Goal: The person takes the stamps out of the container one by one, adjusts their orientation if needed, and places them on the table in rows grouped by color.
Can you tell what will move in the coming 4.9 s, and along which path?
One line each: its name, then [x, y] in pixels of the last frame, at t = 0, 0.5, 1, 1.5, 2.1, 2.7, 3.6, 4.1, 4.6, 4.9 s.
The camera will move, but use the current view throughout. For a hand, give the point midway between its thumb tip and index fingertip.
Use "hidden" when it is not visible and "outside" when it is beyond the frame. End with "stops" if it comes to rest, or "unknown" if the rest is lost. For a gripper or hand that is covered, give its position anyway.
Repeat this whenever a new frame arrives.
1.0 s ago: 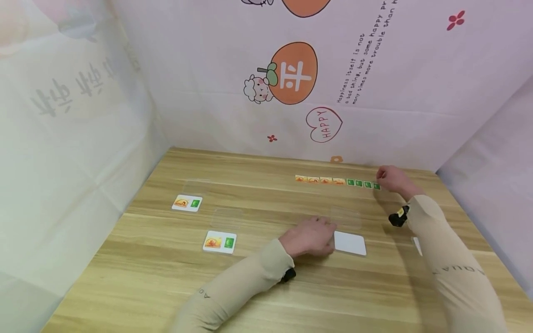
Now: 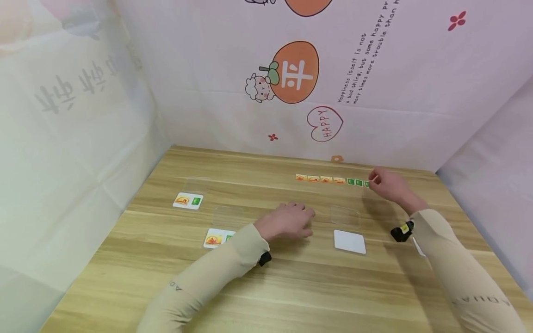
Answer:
left hand: [318, 223] [306, 215] [296, 212] [284, 209] [271, 207] [255, 212] [229, 222] [224, 231] [224, 236] [222, 236]
right hand: [374, 182] [365, 193] [354, 196] [337, 197] [318, 206] [298, 213] [279, 219] [267, 225] [252, 232] [243, 235]

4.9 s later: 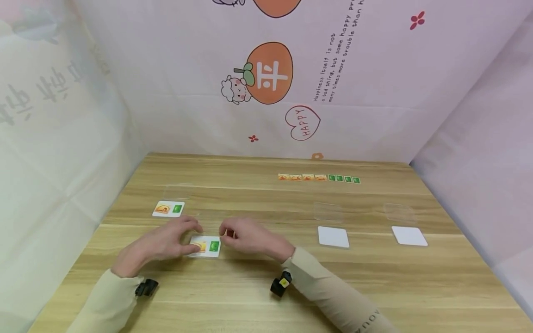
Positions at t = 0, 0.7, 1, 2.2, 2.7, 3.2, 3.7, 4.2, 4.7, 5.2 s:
orange picture stamp: [200, 247] [200, 247] [200, 247] [197, 247] [197, 248] [197, 251] [197, 250] [201, 242] [210, 236] [220, 229]
right hand: [226, 239] [213, 242] [210, 244] [208, 247] [210, 247] [212, 247] [212, 245] [214, 240] [222, 233] [230, 226]

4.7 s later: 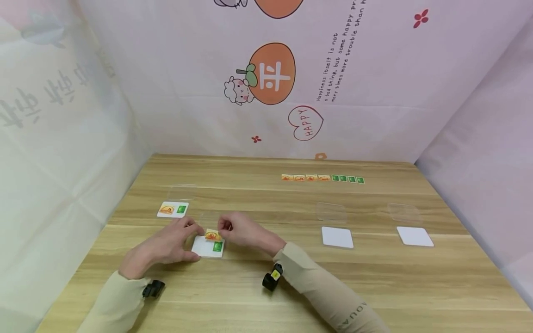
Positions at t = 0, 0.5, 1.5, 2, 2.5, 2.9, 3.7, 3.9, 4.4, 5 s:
orange picture stamp: [213, 236] [223, 230] [240, 213] [248, 205] [252, 200] [254, 196] [258, 193] [259, 191] [262, 185] [264, 182]
right hand: [225, 234] [234, 227] [249, 208] [257, 200] [261, 196] [264, 192] [268, 188] [268, 186] [270, 181] [273, 177]

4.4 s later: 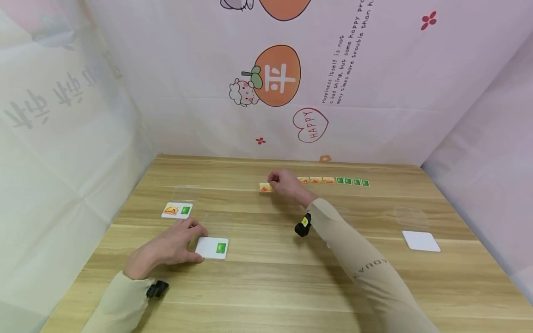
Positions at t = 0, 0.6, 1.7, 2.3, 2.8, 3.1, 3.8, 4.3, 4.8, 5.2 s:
orange picture stamp: [266, 187] [268, 184] [273, 184] [276, 180] stops
right hand: [274, 183] [277, 179] [283, 180] [286, 176] stops

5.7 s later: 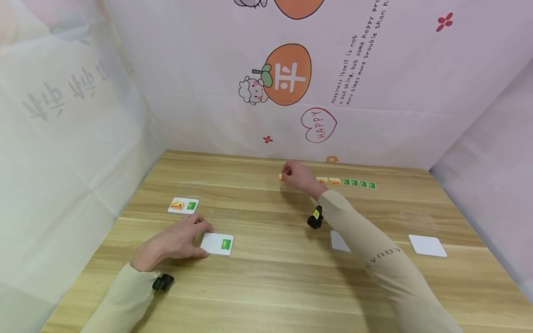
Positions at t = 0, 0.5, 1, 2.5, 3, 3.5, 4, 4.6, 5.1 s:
right hand: [288, 175] [284, 178] [280, 183] [262, 206] [257, 215] [251, 223] [243, 232] [236, 241] [234, 245]

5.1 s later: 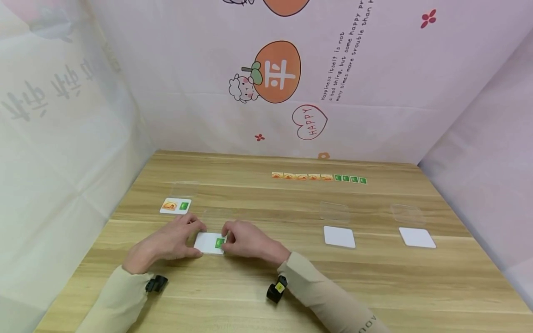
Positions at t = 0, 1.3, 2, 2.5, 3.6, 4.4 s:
small green stamp: [220, 243] [218, 246] [218, 245] [218, 246] [235, 229] [253, 221]
right hand: [227, 243] [227, 246] [226, 244] [227, 242] [245, 228] [261, 219]

